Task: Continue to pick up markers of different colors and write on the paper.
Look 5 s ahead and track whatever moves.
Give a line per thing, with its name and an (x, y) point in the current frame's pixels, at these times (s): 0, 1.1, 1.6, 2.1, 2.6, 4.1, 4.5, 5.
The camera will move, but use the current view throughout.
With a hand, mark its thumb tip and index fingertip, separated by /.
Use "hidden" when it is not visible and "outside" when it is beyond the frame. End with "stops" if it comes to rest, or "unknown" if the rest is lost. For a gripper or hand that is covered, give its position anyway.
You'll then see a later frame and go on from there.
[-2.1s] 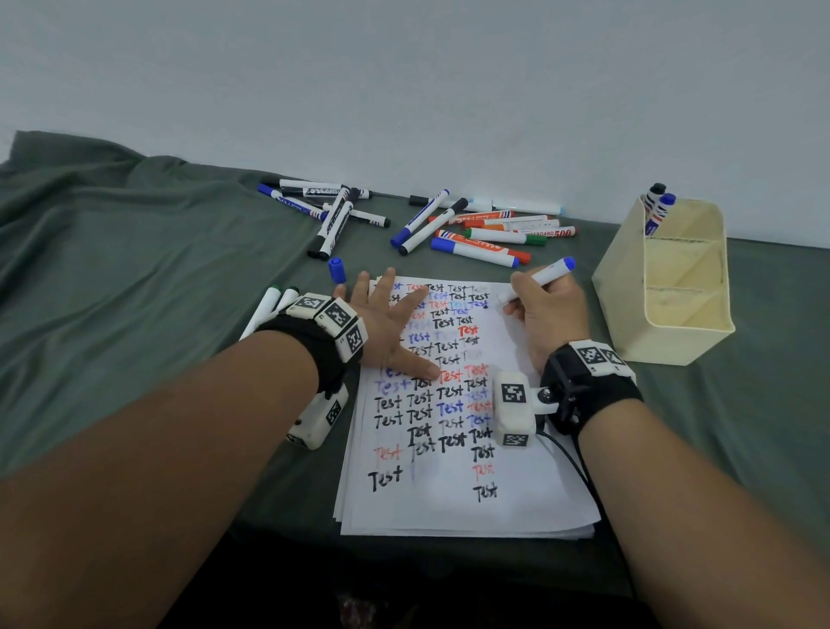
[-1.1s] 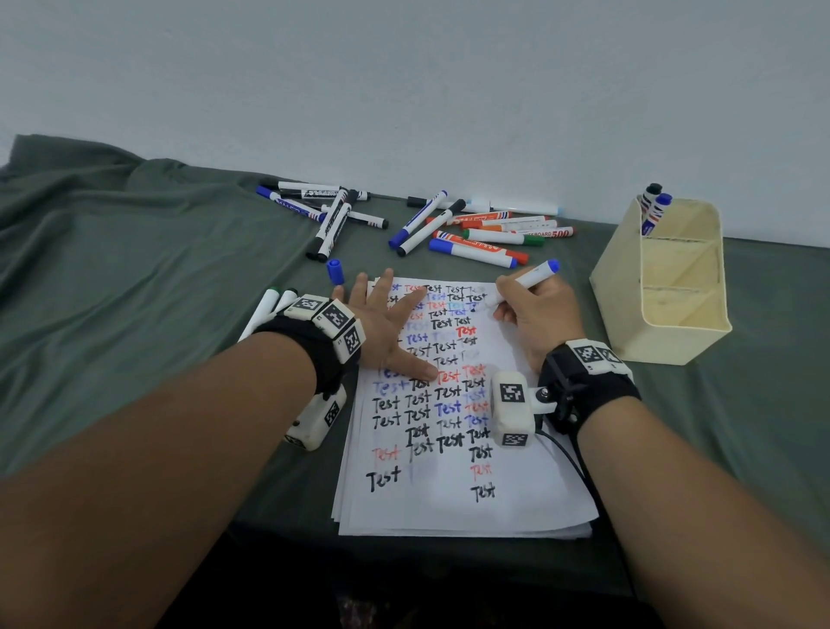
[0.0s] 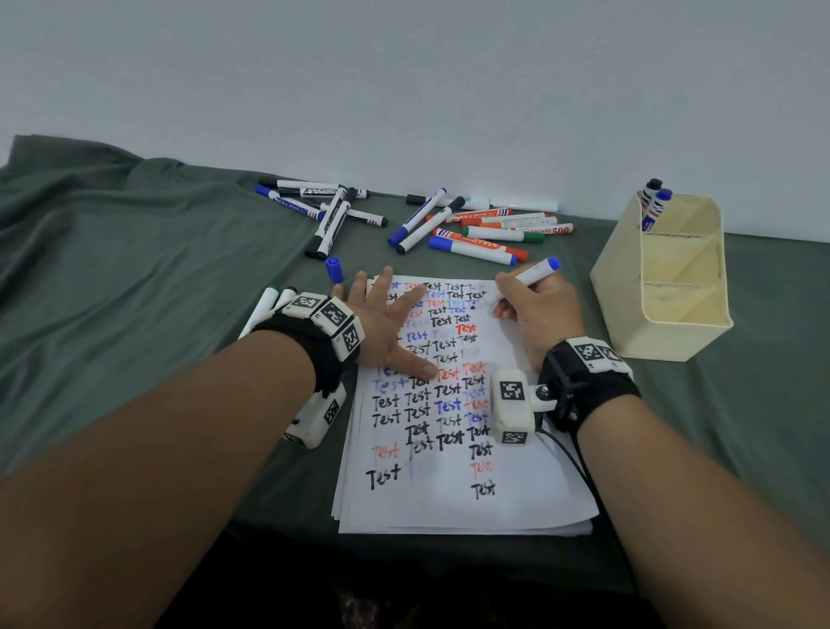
white marker with blue end: (525, 279) (540, 275) (552, 273) (538, 272) (507, 276) (379, 251) (281, 316) (259, 319)
blue marker cap: (335, 270) (335, 270) (335, 270) (360, 269) (386, 268) (340, 277) hidden hidden
left hand: (437, 375)/(421, 285) (436, 375)/(420, 286) (436, 373)/(419, 288) (375, 284)/(359, 256) (373, 269)/(379, 227) (346, 276)/(359, 265) (291, 336)/(284, 337) (269, 333)/(260, 316)
right hand: (502, 278)/(502, 289) (511, 276)/(511, 286) (520, 268)/(515, 276) (505, 273)/(523, 269) (497, 279)/(500, 272) (465, 276)/(478, 264) (449, 310)/(454, 281) (491, 337)/(496, 304)

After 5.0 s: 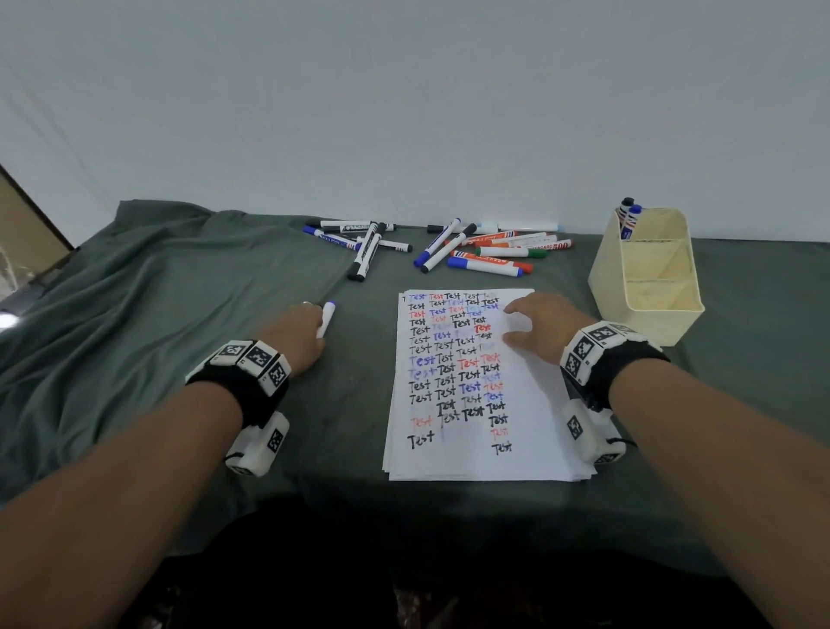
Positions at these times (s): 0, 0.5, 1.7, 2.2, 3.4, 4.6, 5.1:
white marker with black end: (447, 248) (447, 248) (442, 241) (502, 294) (493, 293) (504, 271) (527, 282)
black marker cap: (469, 230) (469, 230) (468, 228) hidden hidden hidden (362, 297)
left hand: (324, 338)/(315, 326) (331, 330)/(311, 314) (412, 256)/(409, 259) (487, 296)/(486, 290) (477, 300)/(472, 302) (402, 306)/(396, 277) (463, 369)/(450, 307)
right hand: (503, 333)/(507, 308) (513, 330)/(520, 303) (513, 312)/(527, 276) (516, 304)/(516, 289) (516, 301)/(503, 283) (531, 294)/(510, 271) (535, 299)/(516, 270)

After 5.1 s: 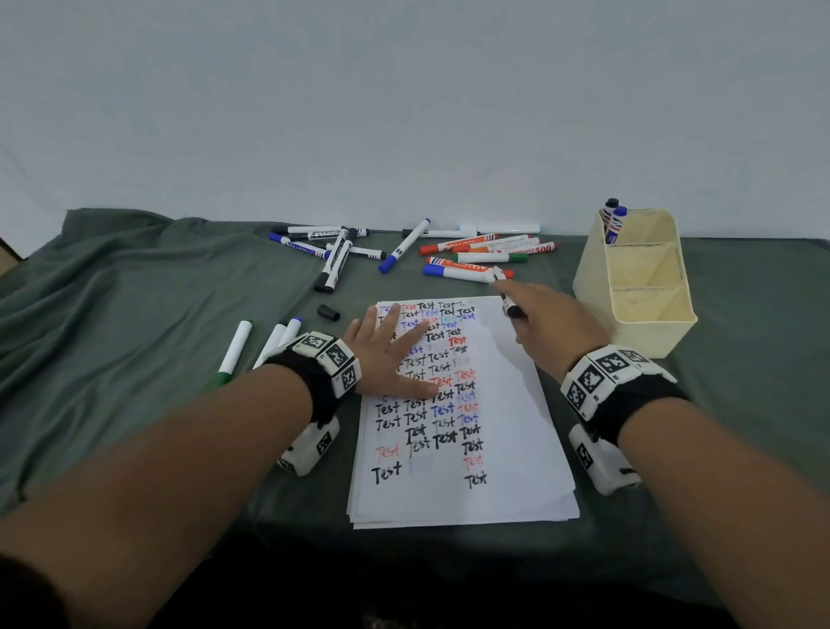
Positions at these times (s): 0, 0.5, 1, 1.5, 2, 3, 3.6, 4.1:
white marker with black end: (506, 292) (533, 265) (516, 283) (515, 285) (512, 285) (525, 283) (528, 282) (534, 299)
right hand: (515, 311)/(493, 280) (499, 265)/(508, 262) (477, 301)/(489, 296) (475, 303)/(486, 302) (474, 305)/(485, 300) (486, 303)/(497, 296) (489, 300)/(498, 294) (486, 309)/(500, 301)

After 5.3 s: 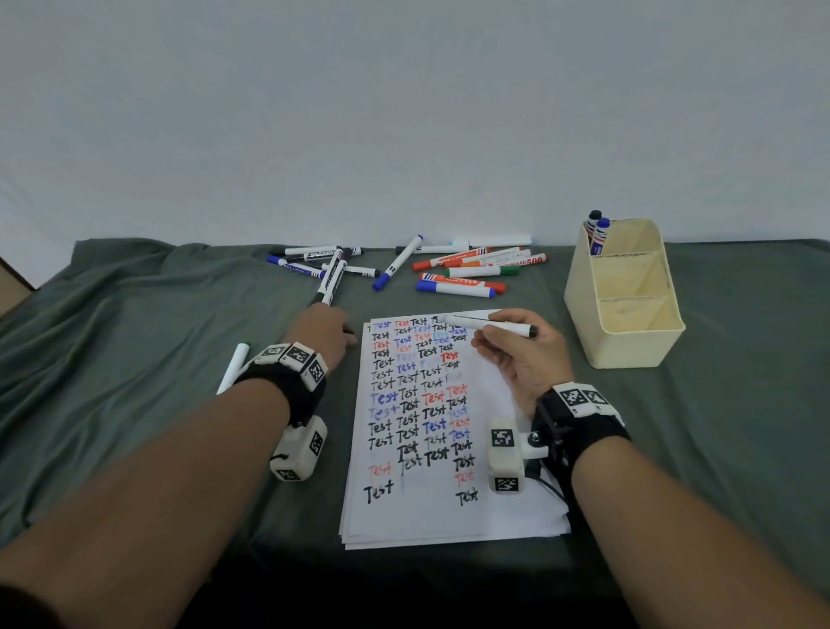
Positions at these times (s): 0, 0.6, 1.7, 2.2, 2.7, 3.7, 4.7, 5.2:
white marker with black end: (490, 326) (481, 329) (477, 333) (469, 340) (481, 331) hidden (598, 223) (598, 223)
black marker cap: hidden (407, 328) (416, 330) (416, 339) (431, 342) hidden hidden hidden
left hand: (351, 336)/(345, 335) (409, 337)/(412, 324) (419, 336)/(426, 327) (414, 340)/(420, 336) (421, 367)/(399, 317) (422, 370)/(399, 320) (418, 328)/(390, 310) (398, 280)/(380, 274)
right hand: (484, 333)/(492, 321) (478, 336)/(485, 322) (472, 339)/(478, 326) (462, 346)/(470, 333) (485, 337)/(505, 310) (618, 205)/(621, 183) (448, 358)/(474, 310) (449, 350)/(476, 309)

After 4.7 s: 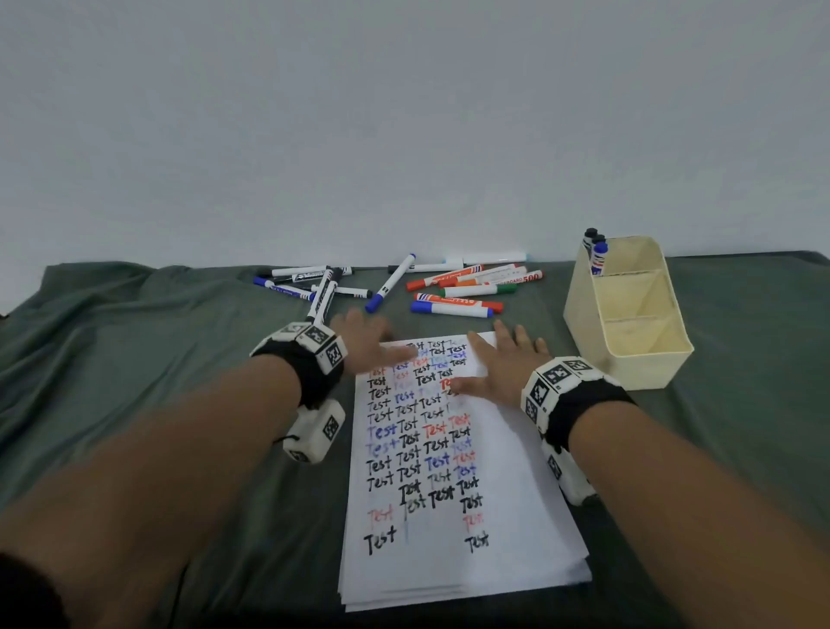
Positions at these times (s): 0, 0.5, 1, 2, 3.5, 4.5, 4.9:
white marker with blue end and printed label: (392, 281) (399, 273) (426, 272) (443, 327) (520, 293) (507, 326) (503, 330)
blue marker cap: (373, 303) (377, 295) (382, 285) hidden (317, 362) stops
left hand: (416, 353)/(385, 333) (392, 301)/(373, 295) (394, 283)/(402, 276) (402, 346)/(369, 298) (430, 444)/(408, 364) stops
right hand: (449, 384)/(472, 331) (450, 376)/(474, 330) (453, 342)/(479, 276) (458, 337)/(473, 348) (509, 281)/(504, 301) (470, 352)/(477, 347) (467, 352)/(476, 348)

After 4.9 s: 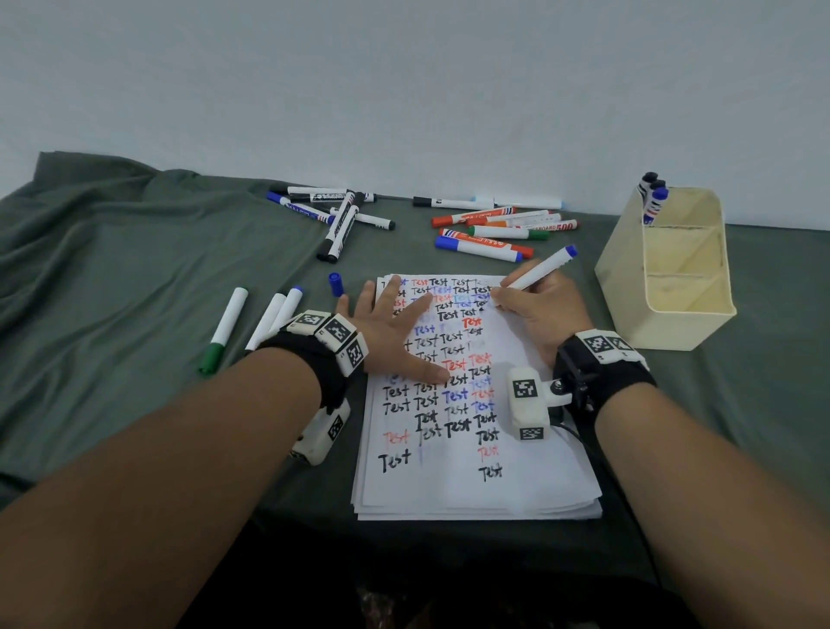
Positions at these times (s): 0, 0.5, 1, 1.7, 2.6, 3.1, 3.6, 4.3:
white marker with blue end and printed label: (538, 272) (539, 268) (539, 269) (542, 269) (551, 266) (568, 268) (540, 278) (505, 282)
blue marker cap: (336, 284) (336, 284) (336, 284) (336, 284) (336, 284) (336, 284) (368, 284) (415, 283)
left hand: (450, 378)/(427, 297) (449, 378)/(426, 295) (449, 378)/(426, 296) (449, 380)/(426, 296) (448, 378)/(426, 297) (446, 380)/(425, 298) (371, 298)/(354, 270) (410, 284)/(407, 278)
right hand: (493, 293)/(504, 289) (495, 294)/(503, 291) (494, 290)/(503, 287) (497, 292)/(506, 289) (508, 289)/(515, 283) (512, 278)/(523, 276) (523, 275)/(515, 269) (512, 285)/(507, 279)

